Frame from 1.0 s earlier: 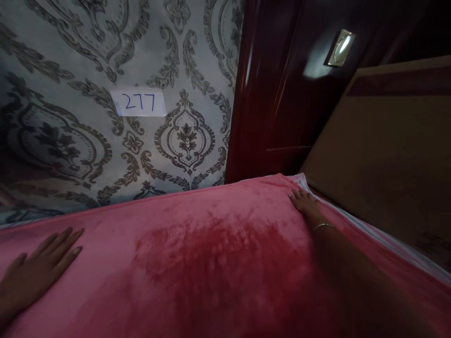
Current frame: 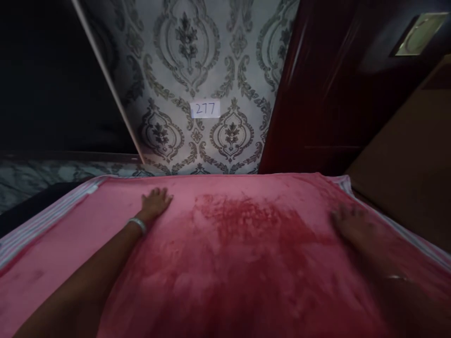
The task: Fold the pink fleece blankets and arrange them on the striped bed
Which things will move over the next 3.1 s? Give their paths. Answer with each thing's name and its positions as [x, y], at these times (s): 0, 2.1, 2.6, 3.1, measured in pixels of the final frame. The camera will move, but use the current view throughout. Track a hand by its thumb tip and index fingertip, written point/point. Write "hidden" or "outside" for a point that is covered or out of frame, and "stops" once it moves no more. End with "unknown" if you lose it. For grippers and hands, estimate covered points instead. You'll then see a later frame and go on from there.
left hand: [174, 201]/[170, 192] outside outside/[69, 306] [51, 318]/[63, 285]

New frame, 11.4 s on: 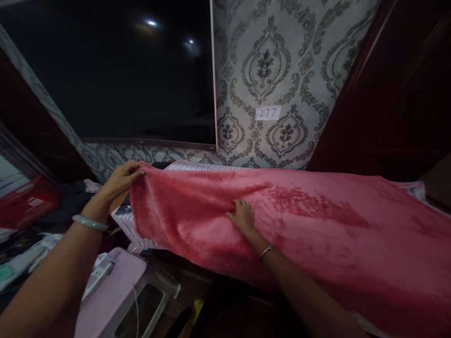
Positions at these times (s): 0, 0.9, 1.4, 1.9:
pink fleece blanket: [278, 225] [290, 231] [312, 216] [335, 217]
left hand: [146, 172]/[146, 171] [146, 165]/[144, 167] [150, 123]/[150, 127] [163, 117]/[164, 118]
right hand: [229, 213]/[233, 203] [264, 188]/[261, 189] [318, 142]/[312, 141] [363, 130]/[354, 136]

